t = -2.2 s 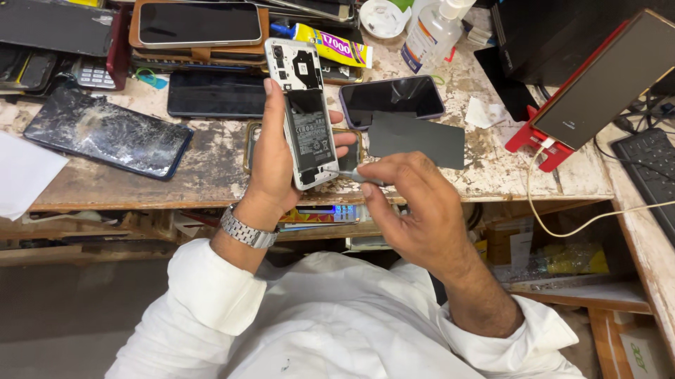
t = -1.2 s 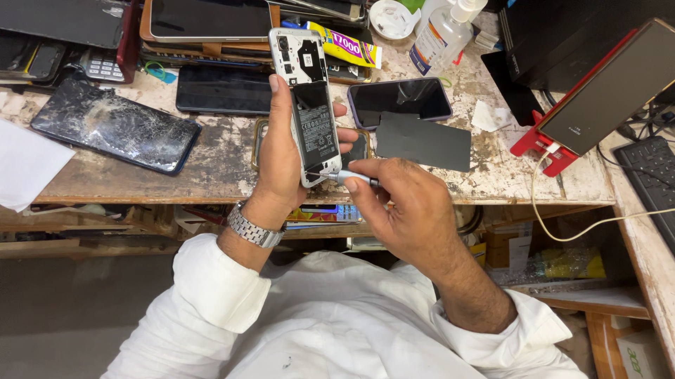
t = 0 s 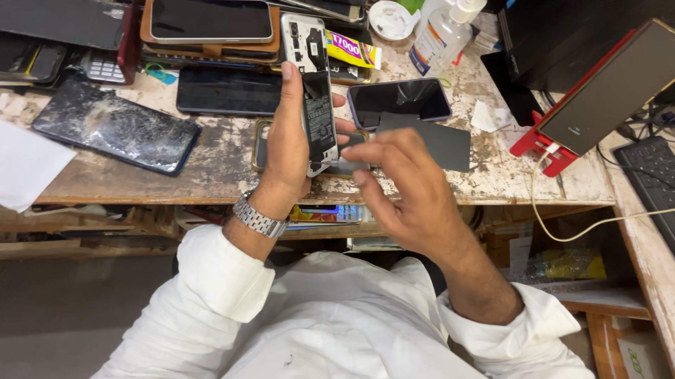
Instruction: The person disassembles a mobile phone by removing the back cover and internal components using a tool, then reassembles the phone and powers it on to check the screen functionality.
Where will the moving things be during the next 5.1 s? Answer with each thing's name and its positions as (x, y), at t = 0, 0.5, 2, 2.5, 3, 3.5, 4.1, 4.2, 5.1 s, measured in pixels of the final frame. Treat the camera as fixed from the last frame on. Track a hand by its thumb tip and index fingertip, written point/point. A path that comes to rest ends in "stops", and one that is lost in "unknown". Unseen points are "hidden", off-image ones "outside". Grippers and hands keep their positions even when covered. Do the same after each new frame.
white smartphone with back cover removed: (313, 95) (311, 94) (330, 117) (302, 108) (303, 101) (299, 100) (301, 93) (300, 91) (292, 91)
small silver precision screwdriver: (351, 164) (354, 163) (370, 154) (363, 181) (358, 178) (349, 173) (361, 163) (357, 162) (372, 157)
left hand: (279, 64)/(333, 86) (281, 62)/(331, 83) (307, 89)/(349, 111) (258, 79)/(327, 88) (262, 76)/(327, 84) (262, 70)/(324, 83) (259, 65)/(324, 79) (263, 63)/(324, 75) (256, 63)/(315, 75)
right hand: (358, 162)/(356, 139) (355, 162)/(352, 128) (379, 165)/(371, 150) (364, 188)/(366, 172) (353, 186)/(357, 168) (354, 184)/(351, 167) (355, 177)/(362, 144) (355, 168)/(360, 139) (379, 168)/(376, 159)

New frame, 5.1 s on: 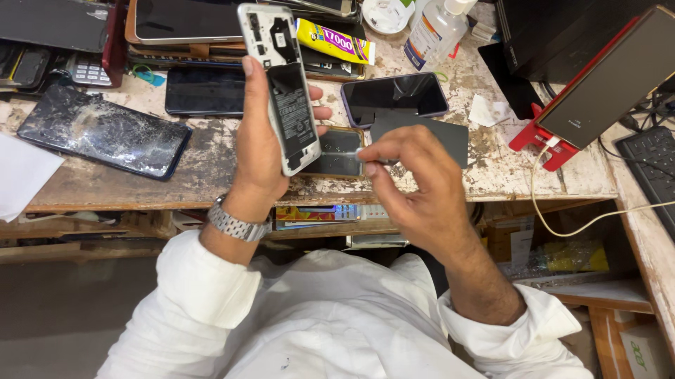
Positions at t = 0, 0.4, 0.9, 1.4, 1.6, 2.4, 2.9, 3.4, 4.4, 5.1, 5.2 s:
white smartphone with back cover removed: (282, 89) (323, 117) (304, 103) (303, 99) (301, 100) (304, 94) (305, 94) (300, 94) (285, 95) (305, 112) (302, 111)
small silver precision screwdriver: (365, 156) (368, 152) (348, 184) (344, 181) (332, 181) (345, 174) (349, 170) (346, 176) (356, 162) (393, 127) (375, 115)
left hand: (241, 62)/(305, 72) (297, 88)/(344, 107) (266, 76)/(325, 85) (265, 68)/(325, 86) (267, 66)/(325, 85) (269, 63)/(325, 78) (274, 64)/(327, 83) (264, 62)/(320, 83) (243, 65)/(302, 77) (273, 81)/(328, 99) (268, 79)/(328, 94)
right hand: (372, 167)/(368, 158) (371, 160)/(368, 149) (350, 191)/(352, 175) (342, 190)/(345, 172) (339, 188)/(337, 175) (347, 175)/(348, 147) (356, 172)/(357, 149) (353, 184)/(351, 173) (362, 173)/(360, 162) (394, 133)/(396, 122) (378, 120)/(383, 108)

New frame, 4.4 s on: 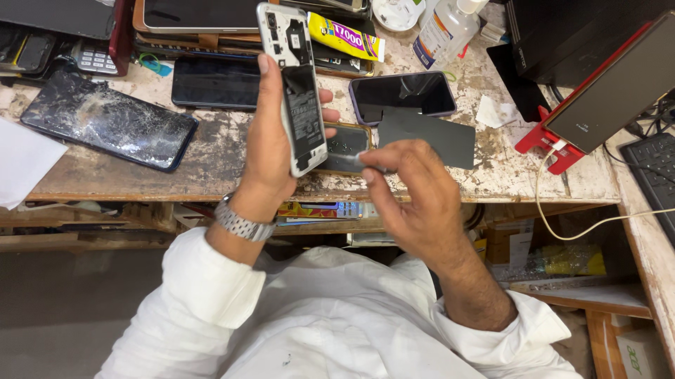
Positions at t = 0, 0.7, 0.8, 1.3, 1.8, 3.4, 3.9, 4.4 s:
white smartphone with back cover removed: (295, 89) (314, 107) (311, 107) (304, 117) (309, 121) hidden hidden hidden
small silver precision screwdriver: (365, 159) (403, 125) (385, 113) hidden hidden hidden hidden hidden
left hand: (255, 58)/(312, 72) (283, 75)/(337, 95) (278, 73)/(337, 90) (249, 79)/(338, 94) (251, 83)/(339, 95) unknown
right hand: (370, 171)/(369, 159) (403, 131)/(405, 121) (387, 118)/(392, 106) (340, 98)/(351, 88) (344, 102)/(353, 94) unknown

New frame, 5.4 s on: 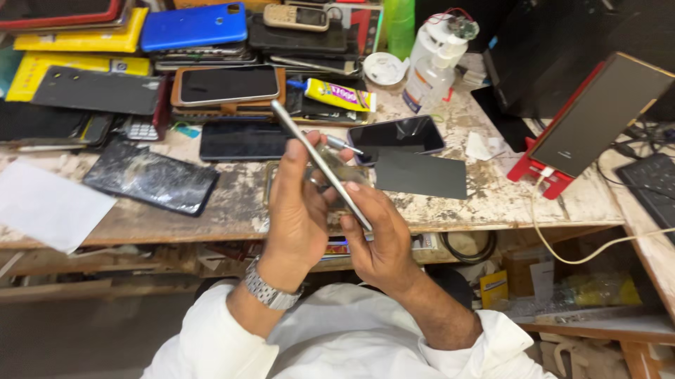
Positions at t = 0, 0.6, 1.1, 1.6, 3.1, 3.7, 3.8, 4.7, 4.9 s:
white smartphone with back cover removed: (323, 166) (327, 177) (296, 155) (292, 149) (302, 152) (295, 150) (294, 151) (315, 155) (300, 141)
thin flat metal pry tool: hidden (354, 199) (365, 171) (352, 184) (358, 205) (339, 190) (341, 192) (360, 213) (374, 195)
left hand: (290, 148)/(322, 142) (328, 163)/(324, 141) (302, 143)/(287, 127) (303, 137)/(280, 128) (314, 139)/(295, 128) (313, 138)/(285, 126) (314, 138)/(283, 126) (326, 142)/(310, 131) (320, 130)/(293, 118)
right hand: (344, 217)/(351, 189) (345, 167)/(347, 142) (371, 175)/(370, 163) (357, 185)/(353, 182) (348, 185)/(349, 184) (342, 190)/(344, 189) (341, 193)/(345, 190) (344, 192)/(349, 191) (351, 175)/(353, 172)

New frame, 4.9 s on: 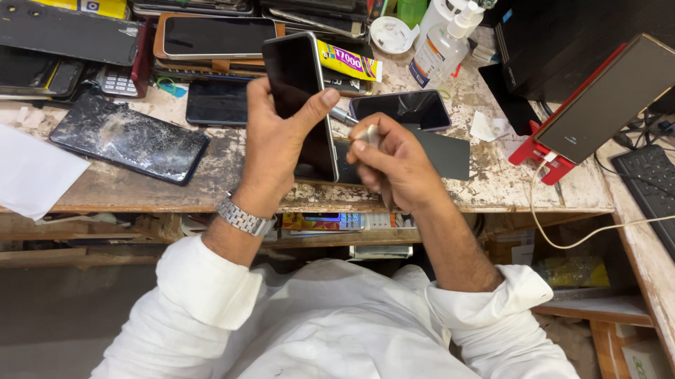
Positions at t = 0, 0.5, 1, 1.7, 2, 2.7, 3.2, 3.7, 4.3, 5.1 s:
white smartphone with back cover removed: (303, 105) (311, 112) (313, 114) (316, 116) (316, 115) (302, 108) (270, 129) (288, 140) (294, 146) (281, 153)
thin flat metal pry tool: (380, 168) (355, 140) (356, 137) hidden hidden (362, 141) (377, 143) (392, 144) (362, 173) (353, 166)
left hand: (328, 93)/(295, 79) (343, 105)/(289, 76) (345, 108)/(294, 77) (348, 110)/(300, 81) (347, 110)/(296, 78) (336, 97)/(290, 69) (263, 107)/(260, 106) (281, 122)/(276, 117) (299, 146)/(271, 120) (300, 156)/(270, 138)
right hand: (356, 146)/(358, 143) (334, 154)/(337, 151) (334, 154)/(340, 148) (341, 156)/(343, 143) (340, 153)/(336, 144) (344, 158)/(352, 147) (392, 132)/(394, 126) (397, 153)/(394, 130) (371, 180)/(372, 170) (355, 174)/(362, 174)

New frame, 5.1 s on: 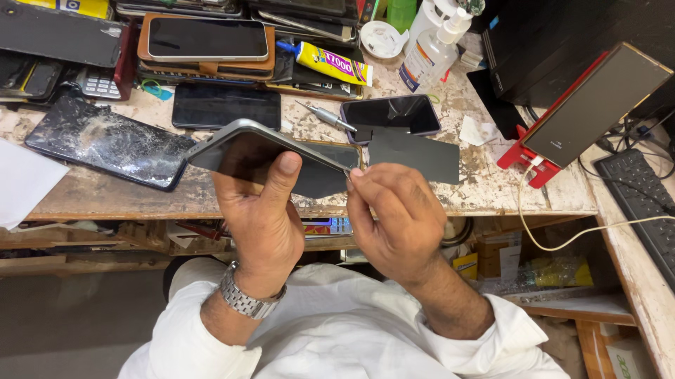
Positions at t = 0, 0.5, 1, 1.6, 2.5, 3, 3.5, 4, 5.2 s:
white smartphone with back cover removed: (272, 158) (271, 161) (267, 136) (288, 138) (309, 145) (329, 149) (342, 143) (351, 141) (361, 146)
thin flat metal pry tool: (349, 174) (342, 171) (363, 170) (389, 168) stops
left hand: (292, 162)/(260, 142) (295, 164)/(262, 146) (274, 133)/(242, 105) (307, 137)/(273, 109) (335, 145)/(308, 110) (359, 159)/(334, 108) (366, 159)/(344, 106) (370, 162)/(342, 106) (364, 161)/(351, 124)
right hand: (349, 179)/(356, 180) (346, 179)/(353, 175) (393, 142)/(396, 128) (345, 155)/(345, 135) (351, 137)/(354, 113) (379, 115)/(369, 101) (401, 121)/(413, 108) (413, 137)/(429, 124) (406, 135)/(399, 111)

